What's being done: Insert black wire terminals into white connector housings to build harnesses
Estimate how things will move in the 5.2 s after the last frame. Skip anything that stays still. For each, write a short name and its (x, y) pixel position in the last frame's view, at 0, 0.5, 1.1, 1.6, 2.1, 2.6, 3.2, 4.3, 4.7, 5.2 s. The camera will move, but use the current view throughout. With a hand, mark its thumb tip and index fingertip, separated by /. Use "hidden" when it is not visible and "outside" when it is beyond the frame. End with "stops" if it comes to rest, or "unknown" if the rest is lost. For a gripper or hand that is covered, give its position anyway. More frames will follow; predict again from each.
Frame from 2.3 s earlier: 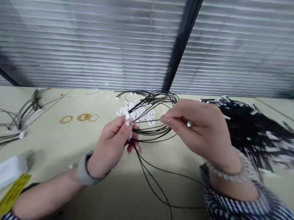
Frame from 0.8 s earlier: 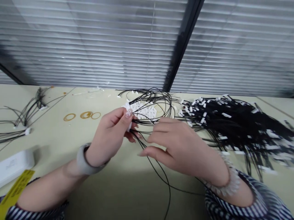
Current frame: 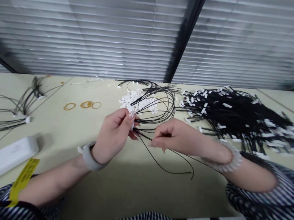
looped black wire harness with white connectors: (149, 114) (144, 116) (143, 118) (143, 119) (144, 121) (141, 123) (140, 124) (145, 115) stops
left hand: (134, 113)/(137, 122) (129, 114)/(131, 124) (128, 121)/(131, 127) (127, 122)/(132, 127) (129, 124)/(134, 130) (133, 124)/(136, 131) (133, 126)/(135, 135) (125, 111)/(130, 119) (125, 115)/(129, 121) (128, 113)/(130, 119)
right hand: (148, 144)/(159, 150) (177, 128)/(179, 134) (150, 118)/(155, 128) (151, 119)/(157, 129) (156, 116)/(155, 121) (149, 122)/(150, 125) (152, 125)/(150, 129) unknown

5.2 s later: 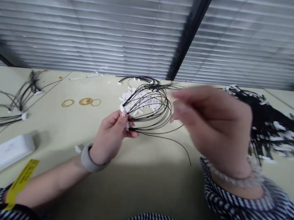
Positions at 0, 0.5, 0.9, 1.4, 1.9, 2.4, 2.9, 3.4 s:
looped black wire harness with white connectors: (147, 115) (144, 119) (142, 122) (142, 125) (146, 114) (149, 121) (147, 122) (148, 126)
left hand: (128, 112)/(131, 120) (130, 121)/(135, 127) (132, 122)/(135, 129) (136, 122)/(138, 131) (133, 114)/(133, 123) (134, 117)/(134, 126) (132, 123)/(134, 133) (138, 129)/(139, 142)
right hand: (178, 104)/(181, 84) (156, 118)/(156, 127) (154, 119)/(151, 126) (156, 120)/(146, 125) (174, 152)/(152, 161) (238, 78)/(238, 60) (157, 128)/(158, 133) (154, 132)/(154, 138)

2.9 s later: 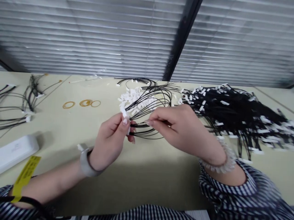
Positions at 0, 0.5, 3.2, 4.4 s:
black wire harness with white connector: (12, 123) (12, 123) (12, 123) (78, 134)
left hand: (130, 119)/(133, 128) (136, 124)/(137, 135) (56, 101)/(52, 104) unknown
right hand: (153, 122)/(153, 127) (150, 125)/(150, 131) (157, 144)/(151, 132) (109, 125)/(106, 121)

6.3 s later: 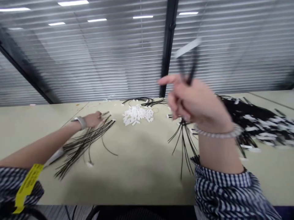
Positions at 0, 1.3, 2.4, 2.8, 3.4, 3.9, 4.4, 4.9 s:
black wire harness with white connector: (186, 116) (149, 147) (144, 151) (145, 154) (145, 148) (143, 153) (141, 156) (144, 157)
bunch of black wires with white connectors: (94, 127) (98, 133) stops
small white connector housing: hidden (137, 121) (130, 145) (131, 150) (129, 145) (128, 144) (129, 147) (131, 146)
left hand: (109, 118)/(106, 117) (136, 150)/(137, 148) (134, 150)/(133, 153) (134, 154)/(133, 158) (132, 150)/(131, 152) (131, 149)/(132, 152) (133, 152)/(132, 157) (135, 151)/(134, 155)
right hand: (170, 80)/(159, 86) (136, 122)/(139, 121) (130, 146)/(131, 145) (137, 150)/(144, 155) (161, 102)/(155, 99) (137, 139)/(137, 142) (137, 141)/(135, 145) (136, 141)/(135, 144)

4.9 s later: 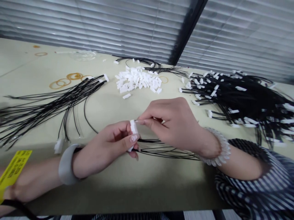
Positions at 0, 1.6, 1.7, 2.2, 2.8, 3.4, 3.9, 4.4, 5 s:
black wire harness with white connector: (158, 149) (158, 154) (158, 155) (159, 148) (160, 146) (158, 152) (158, 154) (158, 159) (160, 161)
small white connector housing: (134, 126) (129, 127) (130, 127) (129, 123) (129, 121) (134, 128) (136, 130) (135, 133) (136, 137)
left hand: (141, 136)/(139, 142) (138, 132)/(133, 141) (138, 133)/(134, 141) (138, 129)/(136, 135) (135, 128)/(134, 138) (140, 136)/(137, 145) (140, 139)/(135, 149) (139, 140)/(136, 151) (140, 145)/(135, 158)
right hand: (145, 119)/(141, 124) (147, 137)/(158, 147) (150, 135)/(161, 144) (173, 123)/(175, 134) (176, 106)/(168, 93) (149, 122)/(151, 131) (147, 124)/(163, 136) (145, 126)/(158, 138) (146, 130)/(152, 142)

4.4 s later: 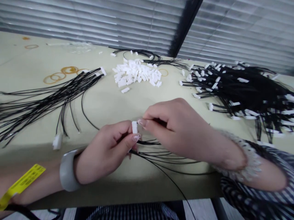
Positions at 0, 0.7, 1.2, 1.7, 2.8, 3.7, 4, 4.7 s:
black wire harness with white connector: (160, 153) (162, 155) (158, 140) (156, 139) (161, 137) (159, 147) (158, 151) (157, 151)
small white connector housing: (135, 127) (137, 131) (123, 116) (120, 117) (124, 113) (128, 119) (130, 123) (126, 119)
left hand: (140, 134)/(137, 146) (141, 139)/(135, 152) (132, 121)/(134, 127) (132, 121)/(131, 127) (132, 119)/(132, 128) (134, 124)/(134, 135) (139, 128)/(134, 141) (135, 124)/(135, 133)
right hand: (146, 120)/(159, 131) (146, 124)/(153, 136) (169, 125)/(186, 135) (159, 125)/(158, 134) unknown

